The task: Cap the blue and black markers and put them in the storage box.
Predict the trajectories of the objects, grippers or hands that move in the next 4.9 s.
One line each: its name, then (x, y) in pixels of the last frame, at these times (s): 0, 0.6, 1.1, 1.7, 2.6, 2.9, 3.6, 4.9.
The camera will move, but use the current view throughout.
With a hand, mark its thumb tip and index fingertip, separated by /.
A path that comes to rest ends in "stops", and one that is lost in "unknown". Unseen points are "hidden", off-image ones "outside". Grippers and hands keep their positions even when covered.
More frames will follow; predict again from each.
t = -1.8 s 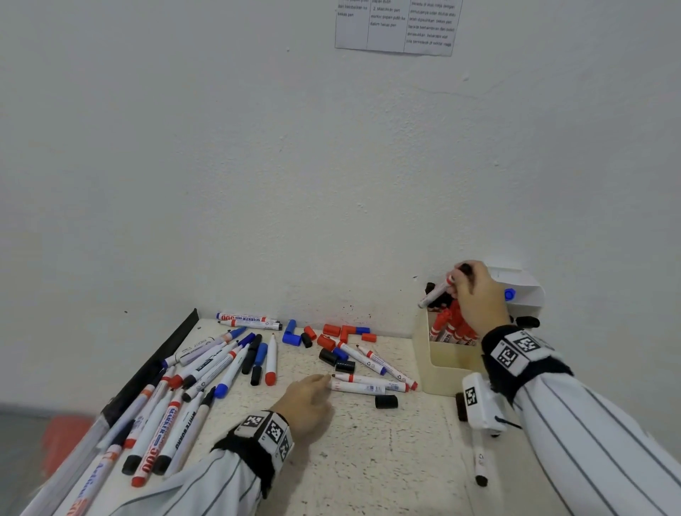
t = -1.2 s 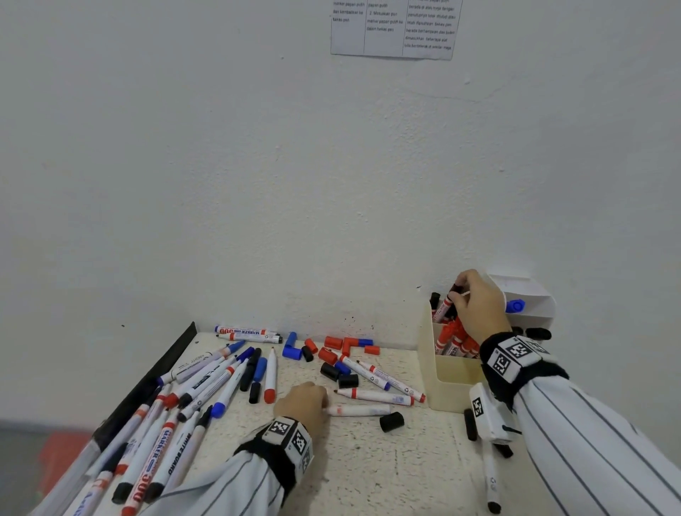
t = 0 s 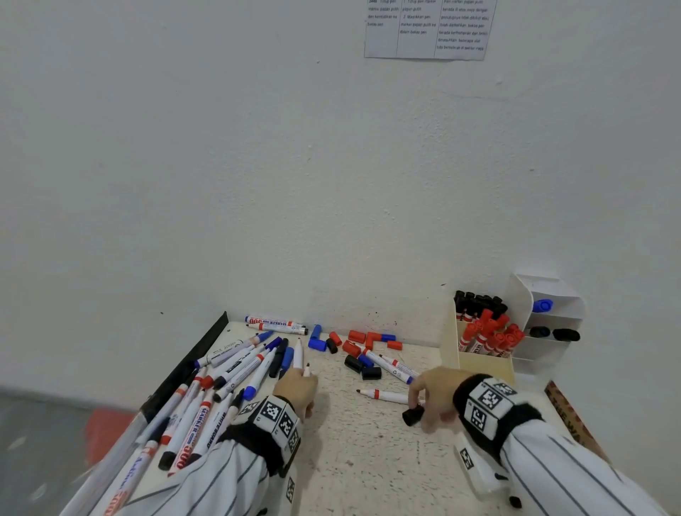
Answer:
slim white marker with blue tip: (306, 378) (307, 386) (309, 387) (311, 387) (311, 384) (312, 384) (317, 376) (346, 383)
slim blue cap: (316, 332) (316, 332) (316, 332) (316, 332) (316, 332) (316, 332) (325, 318) (362, 374)
wide black cap: (413, 416) (399, 376) stops
left hand: (310, 376)/(308, 376) (309, 384)/(305, 376) (316, 386)/(311, 382) (314, 386)/(314, 383) (308, 379)/(308, 376) (310, 379)/(309, 378) (321, 373)/(317, 370) (346, 377)/(354, 386)
right hand: (424, 427)/(411, 410) (407, 376)/(404, 374) (365, 375)/(361, 376) (385, 343)/(379, 341) (320, 349)/(319, 353) (305, 343)/(302, 327) (326, 313)/(325, 318) (362, 361)/(363, 374)

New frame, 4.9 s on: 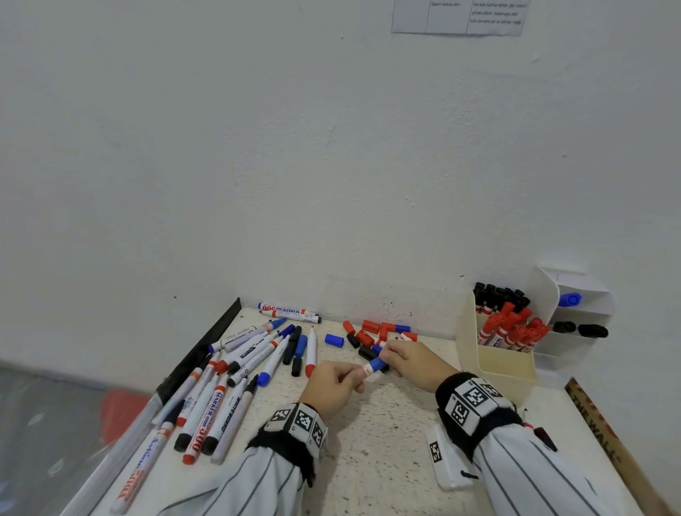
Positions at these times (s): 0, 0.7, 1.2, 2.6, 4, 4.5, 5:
slim white marker with blue tip: (362, 372) (365, 375) (379, 354) (524, 364) stops
slim blue cap: (378, 364) (379, 368) (410, 332) (527, 358) (526, 364) stops
thick white marker with blue end: (275, 361) (275, 361) (275, 361) (303, 350) (317, 362) stops
left hand: (362, 366)/(370, 376) (370, 365)/(374, 385) (335, 359)/(339, 350) (308, 351)/(304, 356) (310, 365)/(312, 373) stops
right hand: (379, 350)/(380, 363) (376, 356)/(380, 368) (409, 322)/(407, 335) (512, 353)/(516, 364) (373, 352)/(374, 350) (364, 358)/(353, 356) (330, 350)/(327, 341)

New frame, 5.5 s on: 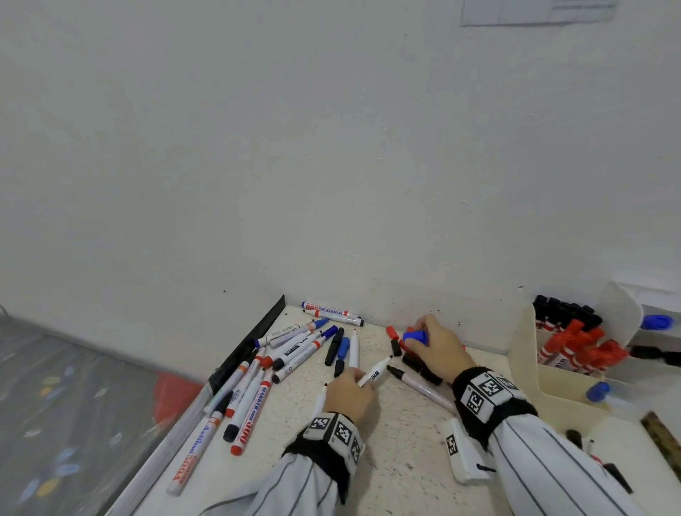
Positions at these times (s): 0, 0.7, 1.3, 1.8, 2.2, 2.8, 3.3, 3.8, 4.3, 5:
thick white marker with blue end: (372, 376) (391, 374) (391, 381) (402, 394) (411, 404) (410, 396) (409, 394) (413, 394) (417, 402) (423, 406)
wide blue cap: (416, 337) (470, 395) (444, 399) (437, 409) (459, 397) (454, 387) (445, 397) (449, 383) (438, 393) (445, 400)
left hand: (372, 378)/(372, 375) (385, 378)/(389, 384) (393, 384)/(388, 384) (402, 397)/(404, 393) (410, 411)/(414, 399) (406, 403)/(412, 397) (404, 398)/(408, 393) (407, 399)/(412, 393) (414, 404)/(418, 399) (418, 409)/(421, 402)
right hand: (406, 338)/(413, 331) (466, 393)/(463, 395) (442, 401)/(439, 387) (434, 408)/(435, 394) (461, 398)/(458, 386) (459, 388)/(454, 378) (444, 403)/(447, 390) (450, 387)/(455, 375) (440, 386)/(439, 387) (446, 400)/(439, 395)

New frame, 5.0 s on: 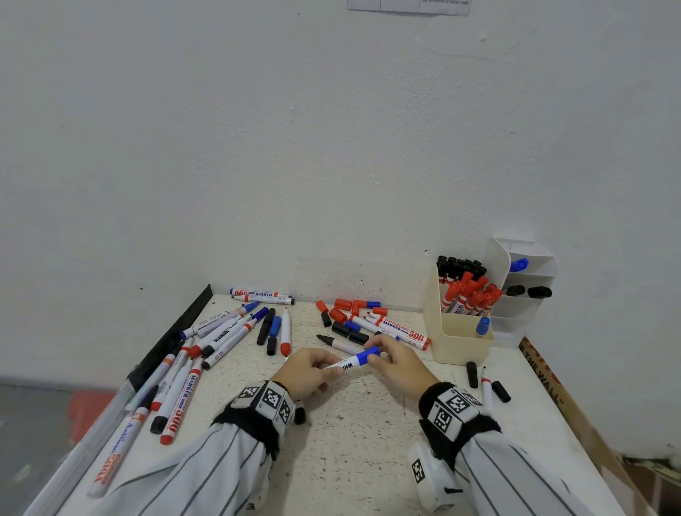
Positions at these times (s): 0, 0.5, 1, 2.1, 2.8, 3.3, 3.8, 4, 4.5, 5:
thick white marker with blue end: (348, 363) (351, 364) (359, 355) (371, 358) (371, 359) (371, 372) (377, 376) stops
wide blue cap: (368, 355) (371, 354) (375, 347) (387, 351) (390, 349) (391, 360) stops
left hand: (344, 367)/(346, 360) (350, 366)/(351, 368) (366, 352)/(367, 364) (383, 354)/(370, 354) (378, 353)/(380, 350) (380, 368)/(380, 379) (386, 369)/(378, 396) (387, 369)/(376, 396) (390, 370)/(377, 398) (385, 364)/(376, 392)
right hand: (367, 354)/(361, 351) (369, 351)/(361, 348) (378, 323)/(381, 348) (392, 332)/(397, 349) (387, 321)/(400, 354) (390, 331)/(404, 366) (392, 339)/(400, 363) (392, 340)/(399, 363) (388, 342)/(396, 366) (383, 335)/(394, 364)

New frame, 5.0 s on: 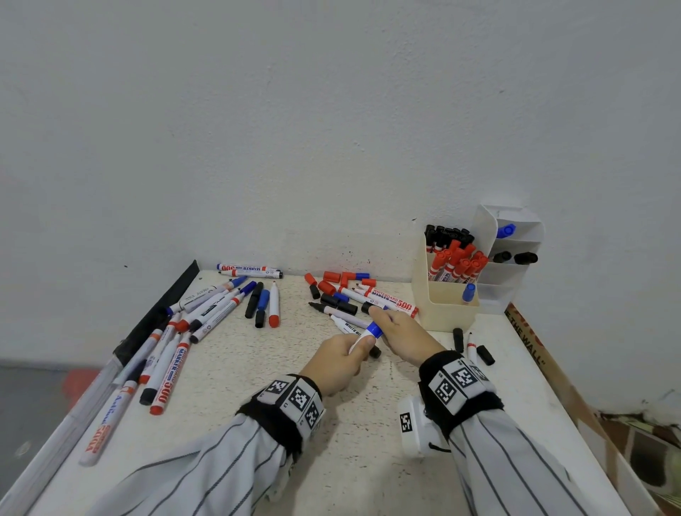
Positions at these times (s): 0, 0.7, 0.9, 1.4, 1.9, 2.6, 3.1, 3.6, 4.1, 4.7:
thick white marker with blue end: (363, 340) (544, 249) (562, 260) (540, 220) (532, 240) (527, 229) (509, 230) stops
wide blue cap: (375, 330) (594, 224) (606, 249) (564, 226) (559, 234) (544, 227) (513, 230) stops
thick white marker with black end: (348, 330) (350, 329) (339, 331) (331, 334) (327, 332) (327, 331) (326, 329) (326, 329) (310, 339) (290, 332)
left hand: (371, 331)/(362, 358) (383, 350)/(381, 343) (380, 341)/(373, 345) (348, 343)/(327, 323) (345, 347)/(321, 323) (344, 348)/(322, 326) (345, 347)/(323, 323) (344, 346)/(322, 323) (321, 342)/(306, 344) (286, 331)/(286, 338)
right hand: (369, 303)/(380, 331) (580, 213)/(587, 219) (604, 240)/(603, 243) (558, 229)/(560, 216) (566, 240)/(561, 218) (542, 227)/(541, 211) (500, 231)/(507, 221) (498, 233)/(512, 217) (516, 226)/(516, 214) (371, 298)/(364, 284)

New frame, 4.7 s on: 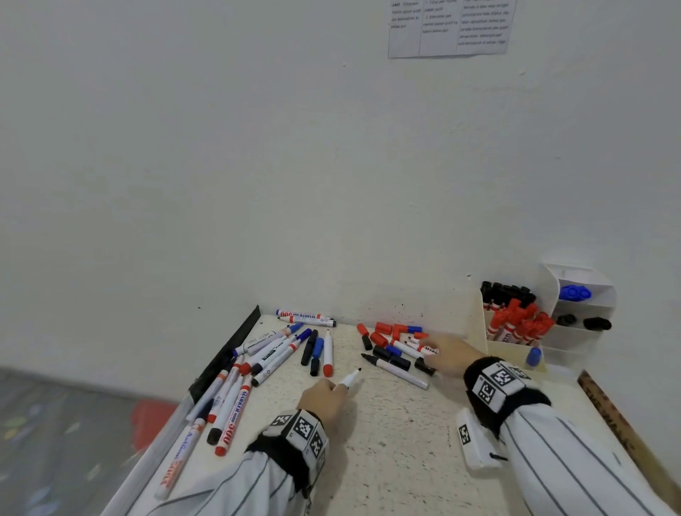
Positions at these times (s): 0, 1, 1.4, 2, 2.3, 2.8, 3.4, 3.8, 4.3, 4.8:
wide black cap: (425, 366) (439, 365) (421, 378) (417, 385) (413, 383) (414, 382) (413, 381) (414, 378) (419, 382) (424, 385)
thick white marker with black end: (345, 384) (375, 396) (379, 396) (387, 400) (384, 398) (391, 394) (388, 397) (387, 390) (401, 392) (407, 405)
left hand: (341, 383)/(339, 389) (370, 397)/(373, 394) (373, 397)/(375, 393) (390, 413)/(389, 394) (386, 418)/(385, 391) (388, 391)/(395, 379) (395, 399)/(393, 390) (391, 388)/(396, 376) (408, 382)/(408, 408) (411, 378)/(412, 420)
right hand: (426, 355)/(418, 340) (432, 368)/(432, 359) (411, 385)/(407, 376) (412, 397)/(402, 377) (412, 395)/(405, 375) (419, 386)/(404, 372) (411, 384)/(404, 370) (415, 359)/(419, 390) (419, 355)/(427, 384) (422, 356)/(430, 382)

